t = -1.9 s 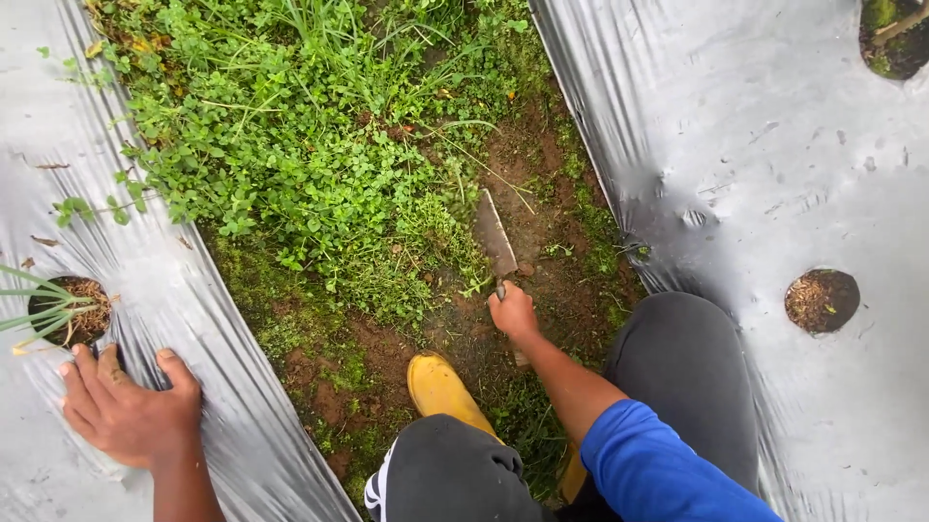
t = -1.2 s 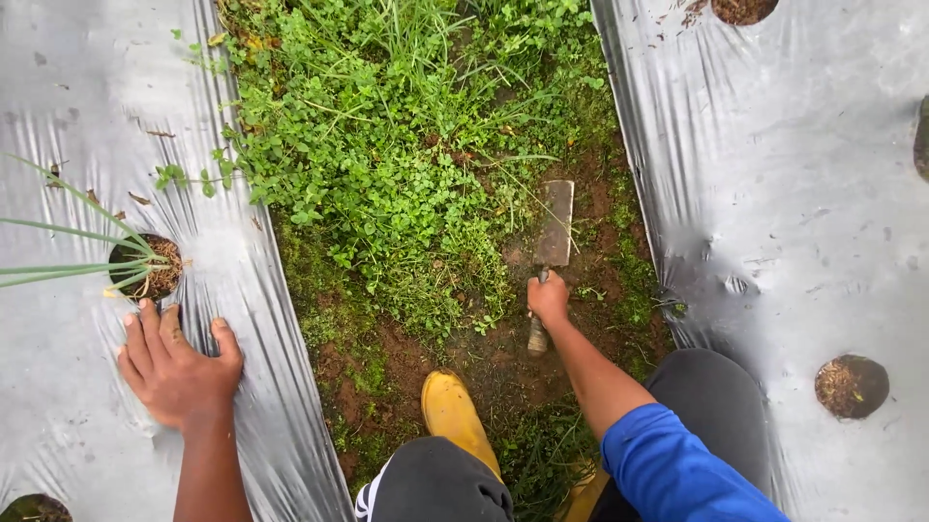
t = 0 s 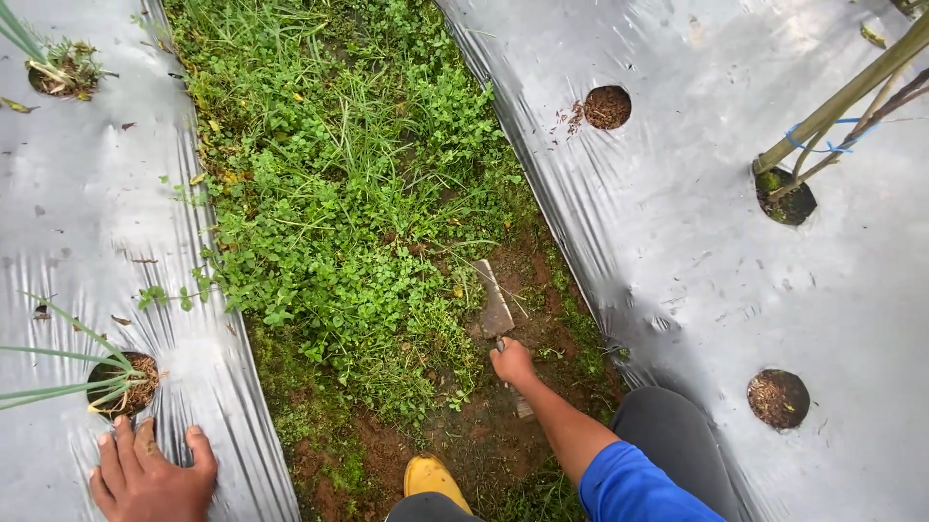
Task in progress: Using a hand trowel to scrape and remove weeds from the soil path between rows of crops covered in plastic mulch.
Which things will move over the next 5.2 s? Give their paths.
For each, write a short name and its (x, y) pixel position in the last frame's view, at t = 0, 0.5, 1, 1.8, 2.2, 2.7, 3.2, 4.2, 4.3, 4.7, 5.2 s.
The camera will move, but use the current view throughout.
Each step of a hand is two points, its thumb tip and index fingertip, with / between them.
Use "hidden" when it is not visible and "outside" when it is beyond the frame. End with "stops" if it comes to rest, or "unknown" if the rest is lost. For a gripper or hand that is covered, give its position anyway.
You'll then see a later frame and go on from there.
flat-bladed hand trowel: (496, 318) (513, 306) (506, 308) (507, 302) (500, 296) (470, 308) (491, 298) (491, 288) (481, 287) (471, 287) (459, 310)
right hand: (496, 349)/(501, 354) (503, 339)/(507, 347) (497, 342)/(498, 346) (497, 332)/(500, 337) (492, 330)/(497, 333) (480, 347)/(483, 352) (490, 333)/(493, 333) (491, 319)/(496, 323) (487, 322)/(491, 327) (476, 322)/(477, 327) (482, 344)/(484, 347)

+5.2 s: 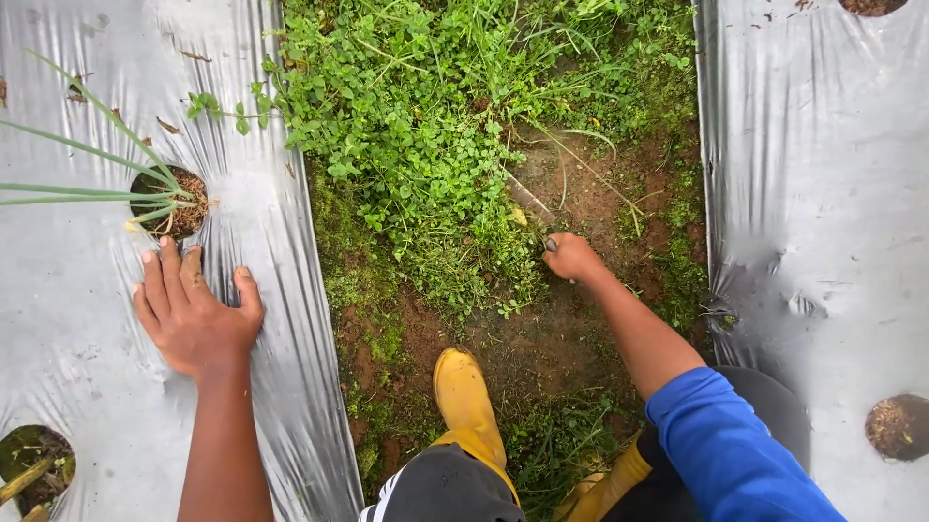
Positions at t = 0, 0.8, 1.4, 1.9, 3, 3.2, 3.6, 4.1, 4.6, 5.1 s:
flat-bladed hand trowel: (536, 209) (469, 251) (443, 291) (441, 296) (435, 287) (415, 270) (422, 284) (414, 295) (426, 290) (435, 296)
right hand: (549, 253)/(552, 258) (483, 289)/(481, 299) (460, 311)/(463, 332) (457, 317)/(461, 338) (451, 317)/(452, 333) (435, 293)/(449, 310) (436, 314)/(442, 331) (436, 318)/(437, 339) (444, 314)/(448, 336) (452, 322)/(459, 337)

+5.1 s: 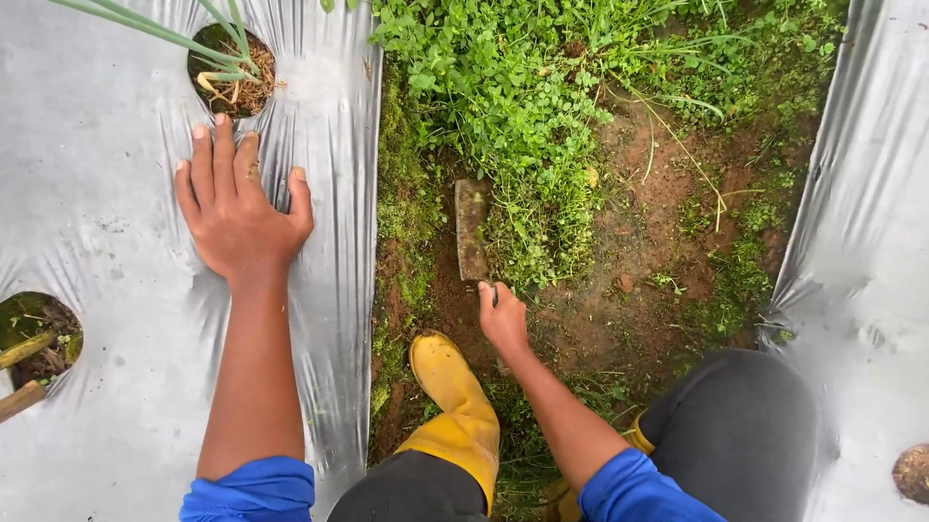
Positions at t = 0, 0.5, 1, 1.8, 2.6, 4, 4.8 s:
flat-bladed hand trowel: (472, 255) (476, 262) (461, 275) (500, 269) (451, 236) (444, 210) (463, 227)
right hand: (484, 286)/(486, 302) (485, 293)/(485, 314) (478, 305)/(480, 322) (509, 295)/(505, 318) (468, 264)/(461, 287) (459, 233)/(465, 257) (475, 252)/(480, 274)

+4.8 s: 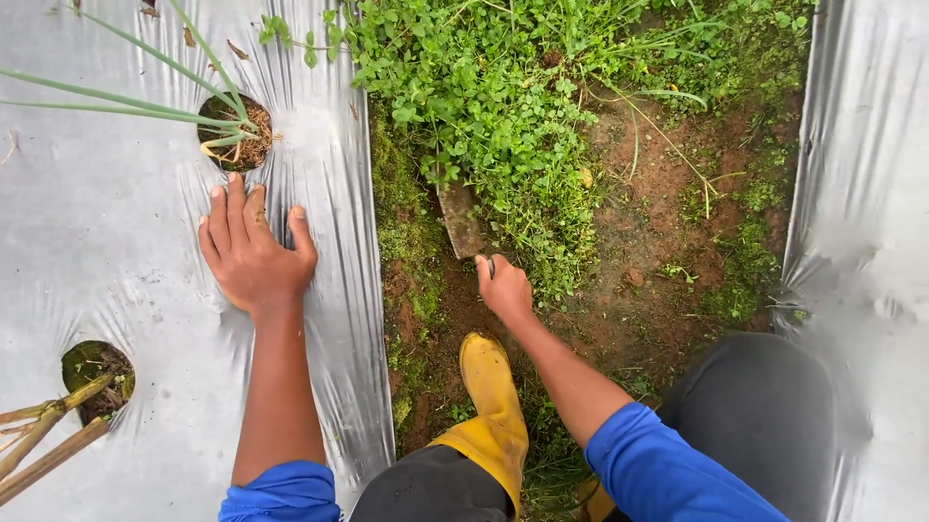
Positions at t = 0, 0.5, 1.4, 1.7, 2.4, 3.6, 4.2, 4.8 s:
flat-bladed hand trowel: (466, 236) (477, 247) (513, 249) (496, 212) (494, 225) (645, 172) (628, 224) (604, 171)
clump of small leafy weeds: (549, 239) (549, 239) (549, 239) (549, 239) (549, 239) (549, 239) (566, 233) (564, 234)
right hand: (479, 259)/(488, 279) (497, 271)/(508, 292) (525, 276)/(526, 295) (507, 239)/(513, 255) (497, 252)/(503, 269) (638, 210)/(646, 231) (623, 228)/(631, 231) (612, 213)/(617, 215)

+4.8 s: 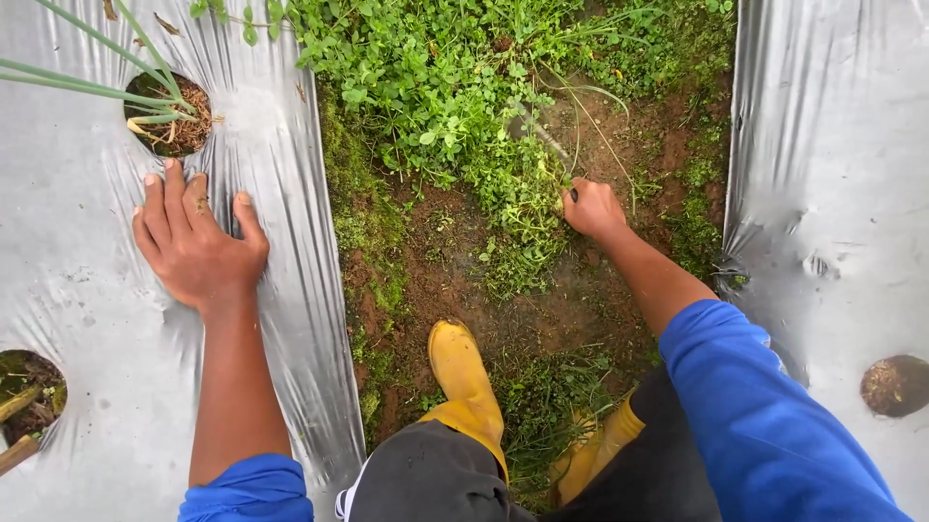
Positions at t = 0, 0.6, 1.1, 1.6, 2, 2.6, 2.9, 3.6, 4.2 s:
flat-bladed hand trowel: (557, 155) (555, 147) (546, 141) (561, 199) (552, 281) (507, 183) (557, 276) (572, 270) (580, 230)
clump of small leafy weeds: (523, 215) (526, 214) (520, 211) (515, 218) (528, 309) (534, 337) stops
right hand: (567, 195)/(572, 198) (568, 190)/(571, 195) (561, 190)/(561, 180) (567, 209)/(560, 195) (563, 289)/(552, 283) (532, 208)/(543, 206) (561, 281)/(570, 275) (595, 307)/(606, 316) (591, 274)/(603, 288)

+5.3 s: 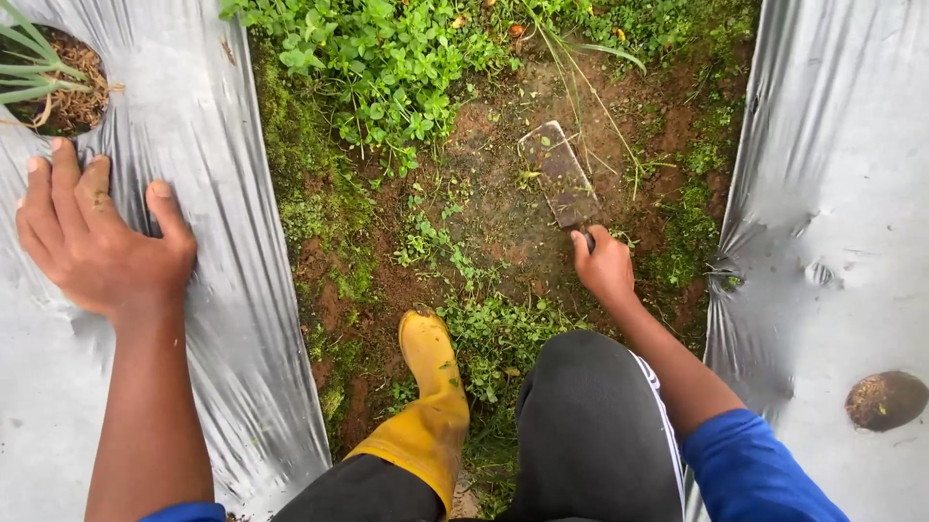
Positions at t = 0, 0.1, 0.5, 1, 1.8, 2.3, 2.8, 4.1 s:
flat-bladed hand trowel: (568, 193) (592, 169) (561, 195) (555, 186) (486, 284) (524, 246) (565, 294) (681, 220)
left hand: (156, 181)/(104, 161) (153, 181)/(103, 162) (153, 182)/(102, 162) (158, 182)/(102, 156) (157, 178)/(109, 153) (161, 182)/(105, 156) (151, 187)/(89, 188) (144, 182)/(86, 158)
right hand: (580, 232)/(586, 246) (590, 213)/(594, 225) (570, 235)/(577, 249) (568, 228)/(573, 242) (512, 290)/(524, 293) (553, 274)/(561, 286) (570, 334)/(581, 322) (712, 271)/(725, 279)

